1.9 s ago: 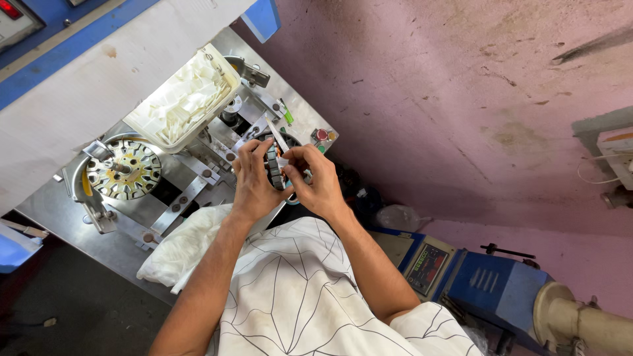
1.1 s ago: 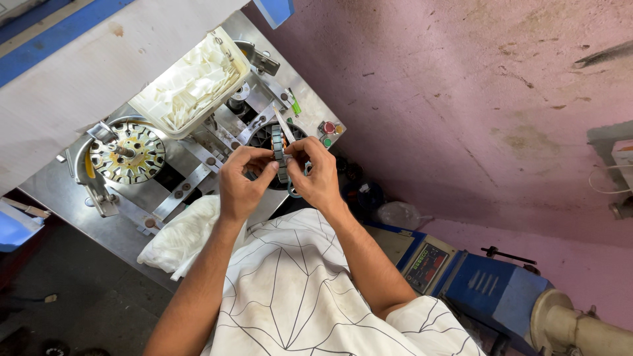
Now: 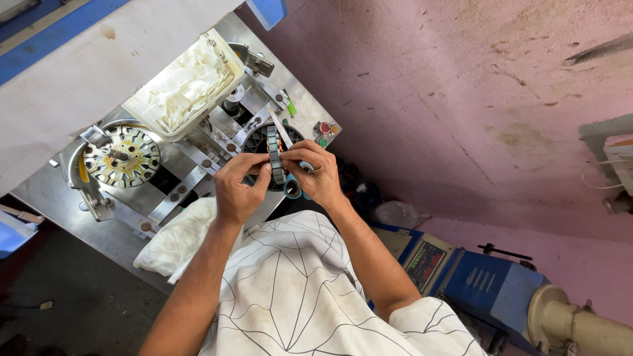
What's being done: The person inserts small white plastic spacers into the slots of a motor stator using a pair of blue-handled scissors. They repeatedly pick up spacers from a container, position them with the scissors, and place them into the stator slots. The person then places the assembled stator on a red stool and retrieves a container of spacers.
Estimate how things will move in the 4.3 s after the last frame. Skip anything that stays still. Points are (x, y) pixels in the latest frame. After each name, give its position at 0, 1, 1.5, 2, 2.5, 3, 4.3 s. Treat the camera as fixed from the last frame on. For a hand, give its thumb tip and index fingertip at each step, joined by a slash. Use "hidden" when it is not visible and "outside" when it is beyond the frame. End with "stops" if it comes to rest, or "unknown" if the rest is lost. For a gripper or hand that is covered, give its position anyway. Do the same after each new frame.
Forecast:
blue-handled scissors: (290, 144) (290, 144) (290, 144) (290, 144) (290, 144) (290, 144) (311, 217)
small white plastic spacer: hidden hidden hidden (256, 113) (303, 189) (285, 181) (276, 157)
left hand: (266, 166)/(268, 157) (194, 88)/(202, 77) (201, 89)/(199, 75) (253, 116)/(253, 106) (298, 186)/(299, 180) (281, 177)/(277, 171) (280, 162)/(273, 155)
right hand: (284, 163)/(281, 154) (296, 191)/(307, 175) (293, 191)/(301, 178) (309, 178)/(308, 164) (304, 196)/(311, 189) (302, 181)/(311, 168) (320, 266)/(306, 255)

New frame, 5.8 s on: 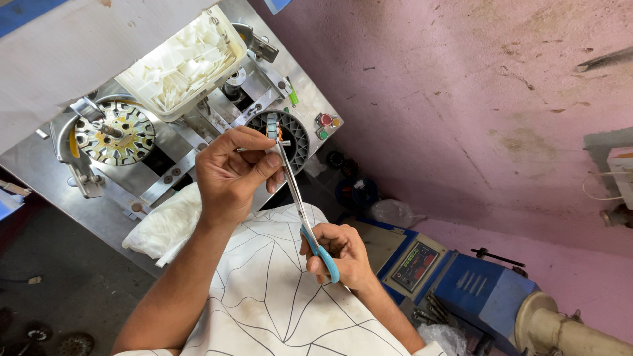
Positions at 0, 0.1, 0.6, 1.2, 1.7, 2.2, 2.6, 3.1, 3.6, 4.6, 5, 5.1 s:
blue-handled scissors: (302, 214) (301, 214) (301, 213) (293, 141) (313, 158) (290, 192) (290, 193) (311, 150) (300, 143) stops
small white plastic spacer: (274, 148) (273, 149) (274, 150) (281, 168) (259, 153) (255, 139) (253, 140) (274, 148) (287, 171) (299, 189) (297, 188) (295, 186)
left hand: (277, 155)/(269, 148) (276, 154)/(271, 148) (275, 154)/(271, 150) (274, 168)/(273, 148) (265, 156)/(261, 145) (261, 141)/(256, 130) (260, 141)/(254, 130) (271, 148)/(270, 138) (281, 173)/(280, 165) (296, 189)/(296, 183) (291, 192)/(290, 182) (288, 195)/(288, 184)
right hand: (310, 263)/(307, 253) (310, 264)/(307, 253) (307, 264)/(308, 255) (292, 173)/(308, 154) (307, 188)/(311, 179) (285, 231)/(289, 219) (286, 234)/(290, 223) (306, 178)/(321, 171) (293, 177)/(295, 166) (308, 194)/(306, 190) (303, 192)/(304, 187) (299, 192)/(304, 186)

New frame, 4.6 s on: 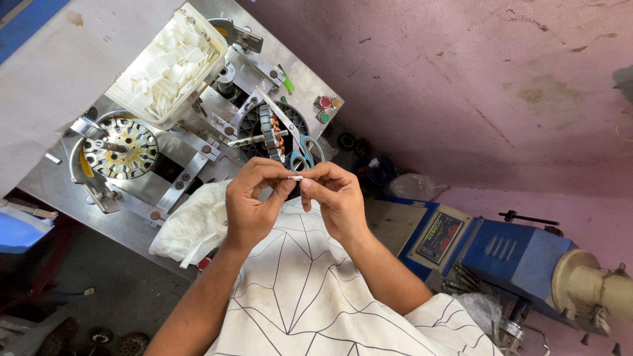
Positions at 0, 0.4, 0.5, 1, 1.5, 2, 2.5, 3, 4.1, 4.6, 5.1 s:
copper-wound motor stator with shaft: (271, 135) (271, 135) (271, 135) (271, 135) (270, 137) (265, 143) (266, 136) (262, 134) (259, 140) (270, 135) (270, 135)
small white plastic spacer: (296, 178) (293, 177) (291, 176) (281, 179) (277, 122) (274, 128) (272, 134) (268, 133) hidden hidden hidden
left hand: (292, 179)/(291, 173) (288, 182)/(285, 172) (286, 186)/(284, 174) (275, 185)/(275, 182) (290, 169)/(268, 100) (288, 162)/(262, 107) (262, 143)/(259, 132) (257, 140)/(256, 132) (171, 70)/(174, 57) (195, 57)/(196, 49) (210, 51)/(211, 44)
right hand: (305, 182)/(303, 178) (300, 181)/(301, 175) (296, 181)/(301, 175) (283, 186)/(282, 171) (280, 127)/(279, 116) (276, 138)/(273, 127) (280, 140)/(278, 133) (277, 140)/(272, 130) (279, 152)/(274, 134) (295, 161)/(293, 148) (300, 166)/(311, 151)

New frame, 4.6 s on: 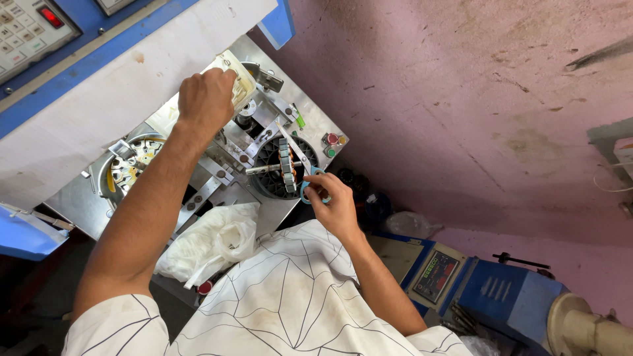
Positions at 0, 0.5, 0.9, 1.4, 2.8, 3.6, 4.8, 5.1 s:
blue-handled scissors: (304, 161) (309, 164) (334, 191) (309, 203) (313, 164) (313, 164) (322, 215) (322, 216)
small white plastic spacer: hidden hidden (257, 144) (276, 149) (301, 178) (313, 201) (295, 157) (297, 158)
left hand: (225, 93)/(228, 87) (248, 91)/(250, 85) (263, 145)/(256, 131) (281, 150)/(278, 141) (298, 179)/(296, 173) (310, 204)/(307, 198) (294, 163)/(291, 155) (297, 163)/(293, 155)
right hand: (307, 189)/(305, 177) (310, 194)/(321, 181) (326, 225)/(324, 215) (303, 242)/(304, 227) (303, 190)/(308, 175) (321, 199)/(320, 195) (334, 252)/(317, 244) (331, 255)/(318, 246)

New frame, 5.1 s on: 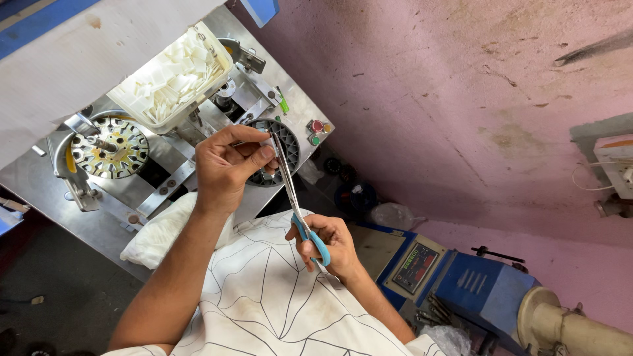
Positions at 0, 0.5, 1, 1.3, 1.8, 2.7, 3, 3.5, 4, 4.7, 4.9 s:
blue-handled scissors: (295, 206) (292, 207) (293, 209) (293, 209) (296, 210) (305, 196) (289, 153) (280, 147) stops
small white plastic spacer: (269, 143) (267, 145) (267, 147) (265, 146) (265, 146) (262, 149) (275, 162) (274, 168) (290, 168) (288, 177) (286, 175)
left hand: (269, 148)/(265, 140) (267, 149)/(262, 140) (268, 152)/(265, 141) (266, 151)/(262, 141) (266, 150)/(262, 141) (263, 152)/(261, 141) (271, 162)/(270, 150) (270, 172)/(268, 163) (282, 170)/(281, 165) (285, 177)/(279, 172) (283, 177)/(278, 169)
right hand: (303, 246)/(292, 236) (298, 250)/(288, 239) (297, 254)/(290, 243) (299, 254)/(291, 242) (304, 253)/(298, 246) (298, 234)/(300, 225) (292, 178)/(300, 162) (278, 172)/(278, 161) (294, 174)/(294, 162) (295, 183)/(295, 179) (291, 182)/(291, 176)

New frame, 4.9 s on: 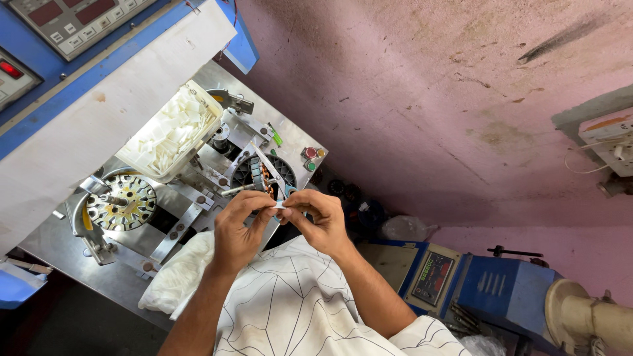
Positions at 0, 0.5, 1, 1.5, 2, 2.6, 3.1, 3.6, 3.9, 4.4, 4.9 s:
small white plastic spacer: (280, 205) (270, 210) (272, 173) (268, 176) (263, 179) (263, 180) (261, 181) hidden hidden hidden hidden
left hand: (277, 207)/(271, 201) (266, 208)/(264, 207) (281, 214)/(249, 146) (280, 212)/(256, 156) (256, 191)/(250, 178) (250, 185)/(250, 179) (248, 187)/(247, 178) (247, 189)/(247, 179) (234, 178)/(236, 169) (174, 129)/(177, 129) (162, 117)/(168, 108)
right hand: (285, 210)/(285, 205) (273, 215)/(277, 206) (275, 177)/(275, 165) (269, 182)/(266, 173) (264, 181)/(266, 171) (272, 180)/(271, 177) (268, 183)/(265, 178) (267, 183)/(264, 178) (266, 182)/(265, 177) (274, 191)/(271, 187) (289, 208)/(293, 195)

